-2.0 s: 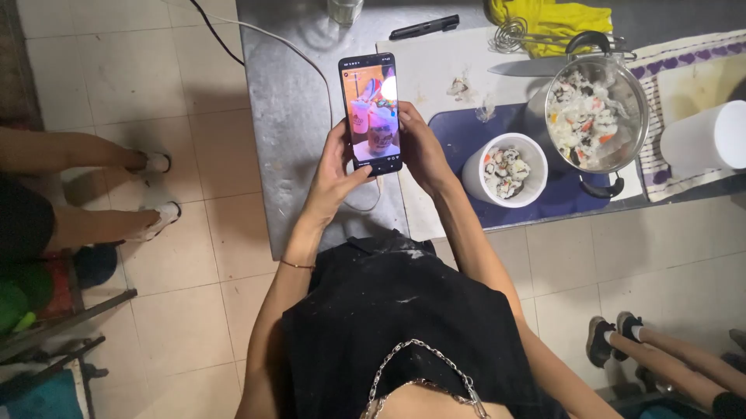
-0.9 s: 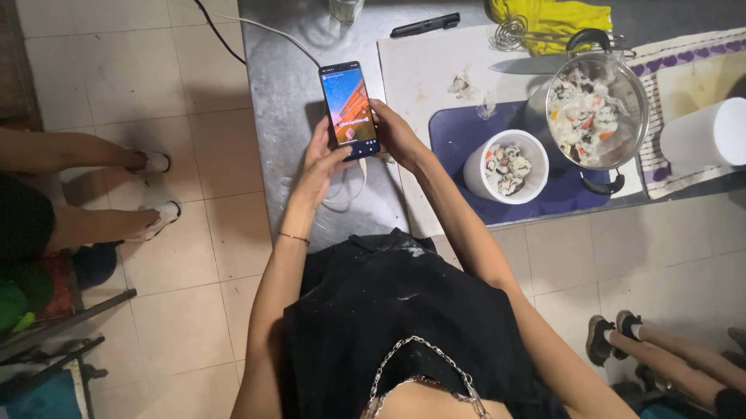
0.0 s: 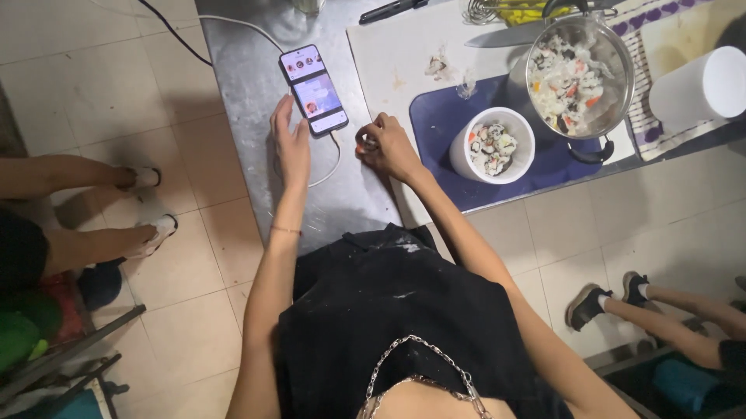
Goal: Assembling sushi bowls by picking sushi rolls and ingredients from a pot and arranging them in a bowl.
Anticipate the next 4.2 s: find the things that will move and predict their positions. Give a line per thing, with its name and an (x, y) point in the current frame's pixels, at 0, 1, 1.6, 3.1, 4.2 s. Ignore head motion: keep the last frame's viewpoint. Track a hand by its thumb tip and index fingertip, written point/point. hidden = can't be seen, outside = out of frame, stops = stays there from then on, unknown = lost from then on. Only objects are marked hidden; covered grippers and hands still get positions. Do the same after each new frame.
sushi slice with orange topping: (368, 140) (368, 135) (376, 136) (383, 138) (517, 137)
left hand: (304, 119)/(290, 96) (368, 142)/(359, 132) (379, 146)/(376, 128) (376, 144)/(382, 152) (359, 155)/(360, 167)
right hand: (360, 159)/(358, 137) (369, 162)/(370, 126) (386, 156)/(385, 128) (408, 146)/(385, 124) (513, 147)/(523, 128)

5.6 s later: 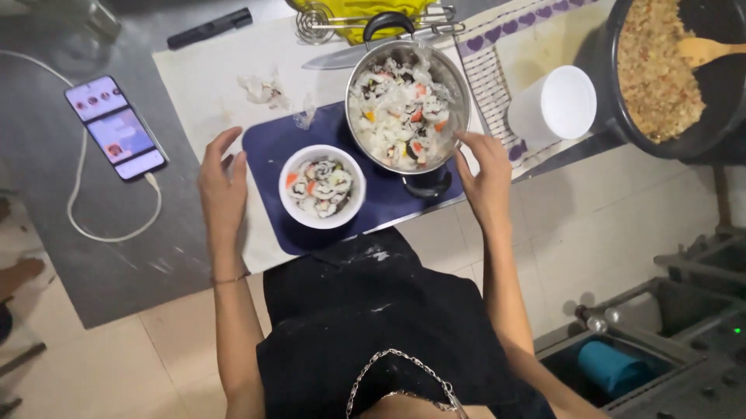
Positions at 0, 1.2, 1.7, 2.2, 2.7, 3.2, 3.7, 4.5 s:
small white sushi slice: hidden (415, 87) (397, 89) (397, 85) hidden hidden hidden hidden
plastic wrap scrap with nori and rice: hidden hidden hidden hidden (385, 97) (328, 75) (260, 76) (262, 77)
left hand: (241, 153)/(235, 128) (242, 181)/(231, 161) (364, 121)/(354, 91) (356, 124)/(353, 101) (351, 125)/(351, 109) (291, 164)/(285, 149) (273, 187)/(266, 174) (284, 178)/(280, 166)
right hand: (456, 149)/(454, 134) (423, 105)/(414, 84) (393, 99)/(389, 87) (387, 99)/(387, 73) (395, 120)/(379, 109) (322, 89)/(319, 74) (276, 73)/(251, 60) (283, 79)/(271, 77)

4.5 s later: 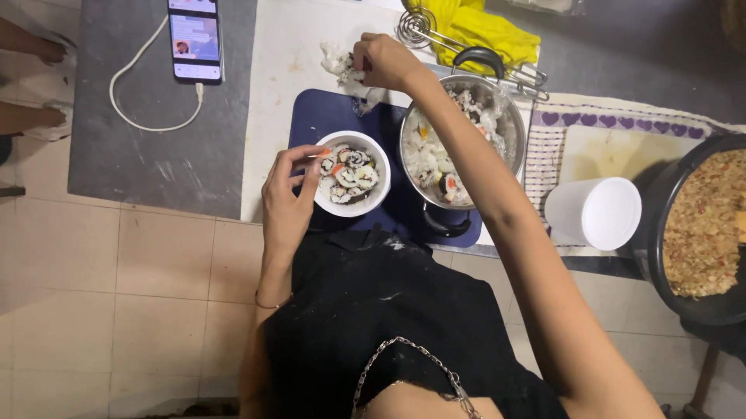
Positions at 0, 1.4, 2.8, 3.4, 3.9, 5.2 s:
nori sushi slice with orange center: (450, 184) (450, 184) (453, 181) (450, 184) (449, 184) (338, 194)
left hand: (317, 164)/(321, 152) (312, 158)/(305, 133) (327, 163)/(329, 154) (328, 168)/(330, 158) (334, 169)/(336, 159) (309, 183)/(310, 166)
right hand: (372, 78)/(362, 71) (366, 172)/(357, 152) (470, 182)/(457, 177) (449, 186)/(451, 180) (453, 193)/(451, 183) (333, 202)/(331, 188)

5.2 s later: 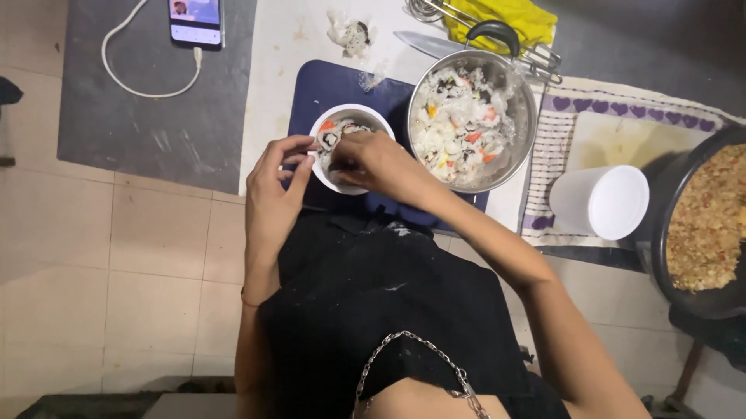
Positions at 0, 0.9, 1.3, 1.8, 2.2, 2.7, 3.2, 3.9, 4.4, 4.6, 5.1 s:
clear plastic wrap strip: hidden (466, 106) (473, 107) (449, 112) (470, 105) (453, 112) (445, 112) (355, 127) (368, 59) stops
left hand: (310, 157)/(312, 139) (324, 146)/(325, 130) (326, 147)/(328, 131) (334, 153)/(336, 135) (381, 146)/(387, 128) (366, 147)/(370, 132) (306, 142)/(309, 128) (299, 160)/(307, 151) (303, 158)/(308, 140) (266, 147)/(272, 125) (276, 179)/(273, 148)
right hand: (333, 180)/(333, 165) (462, 117)/(463, 100) (474, 109)/(477, 98) (432, 119)/(439, 106) (474, 98)/(475, 96) (452, 130)/(446, 103) (430, 115)/(434, 102) (355, 133)/(342, 130) (397, 58)/(372, 26) (424, 46)/(412, 20) (487, 123)/(480, 108)

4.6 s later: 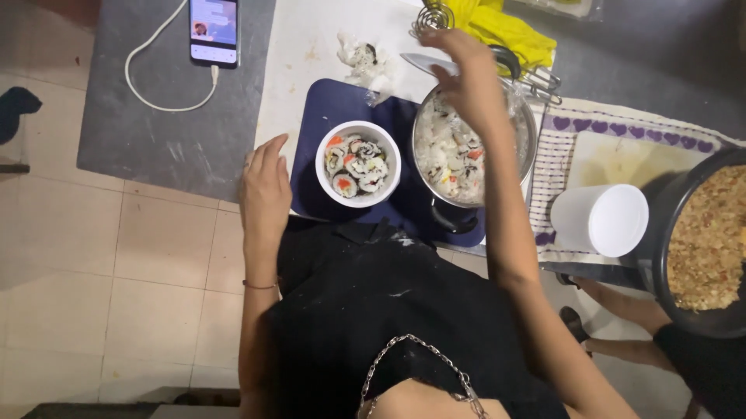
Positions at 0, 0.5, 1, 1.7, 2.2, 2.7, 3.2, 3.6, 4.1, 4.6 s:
crumpled plastic wrap with rice: hidden hidden (448, 103) (480, 84) (390, 37) (381, 67) (381, 67) (381, 67) hidden hidden
wrap scrap with orange bit: hidden hidden hidden hidden hidden hidden (448, 108) (455, 103) (381, 62) (377, 65)
left hand: (280, 158)/(286, 137) (287, 189)/(285, 159) (283, 184)/(281, 161) (283, 177)/(284, 155) (277, 184)/(276, 162) (284, 178)/(284, 157) (290, 179)/(290, 157) stops
right hand: (432, 67)/(421, 43) (492, 140)/(485, 125) (440, 115)/(448, 96) (472, 88)/(480, 79) (378, 48)/(389, 35) (461, 112)/(466, 103) (440, 116)/(446, 103) (449, 108)/(457, 96) (392, 62)/(382, 57) (456, 109)/(457, 101)

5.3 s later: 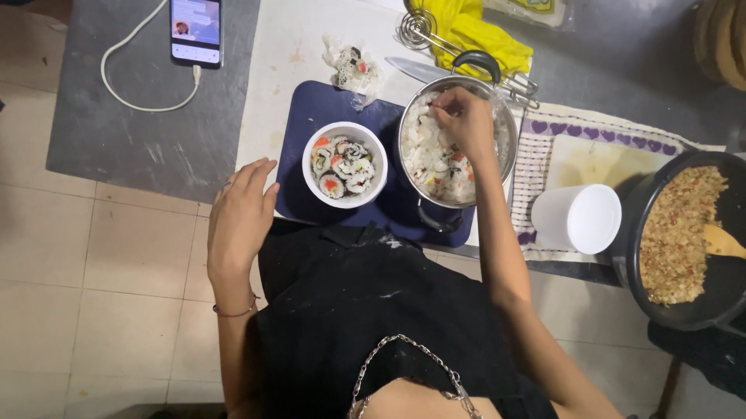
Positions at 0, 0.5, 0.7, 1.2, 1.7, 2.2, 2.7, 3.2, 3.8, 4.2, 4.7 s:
sushi slice with orange topping: hidden (426, 112) (431, 116) (432, 115) (437, 126) (394, 141) (391, 143) (395, 144) (340, 147) (346, 145) (346, 145)
small clear plastic wrap piece: hidden hidden hidden hidden hidden hidden hidden (355, 130) (290, 150) (320, 108) (368, 65)
left hand: (276, 186)/(276, 162) (284, 181)/(285, 159) (284, 181)/(284, 160) (289, 179)/(289, 157) (409, 163)/(409, 134) (399, 160)/(389, 129) (390, 142)/(389, 139) (343, 128)/(340, 124) (278, 148)/(273, 143) (316, 106)/(310, 100) (361, 68)/(373, 50)
right hand: (433, 114)/(437, 105) (422, 118)/(425, 106) (426, 121)/(429, 111) (428, 120)/(428, 111) (445, 135)/(450, 124) (424, 156)/(420, 120) (416, 149)/(395, 119) (421, 145)/(397, 121) (336, 165)/(330, 127) (457, 123)/(449, 114) (471, 146)/(465, 137)

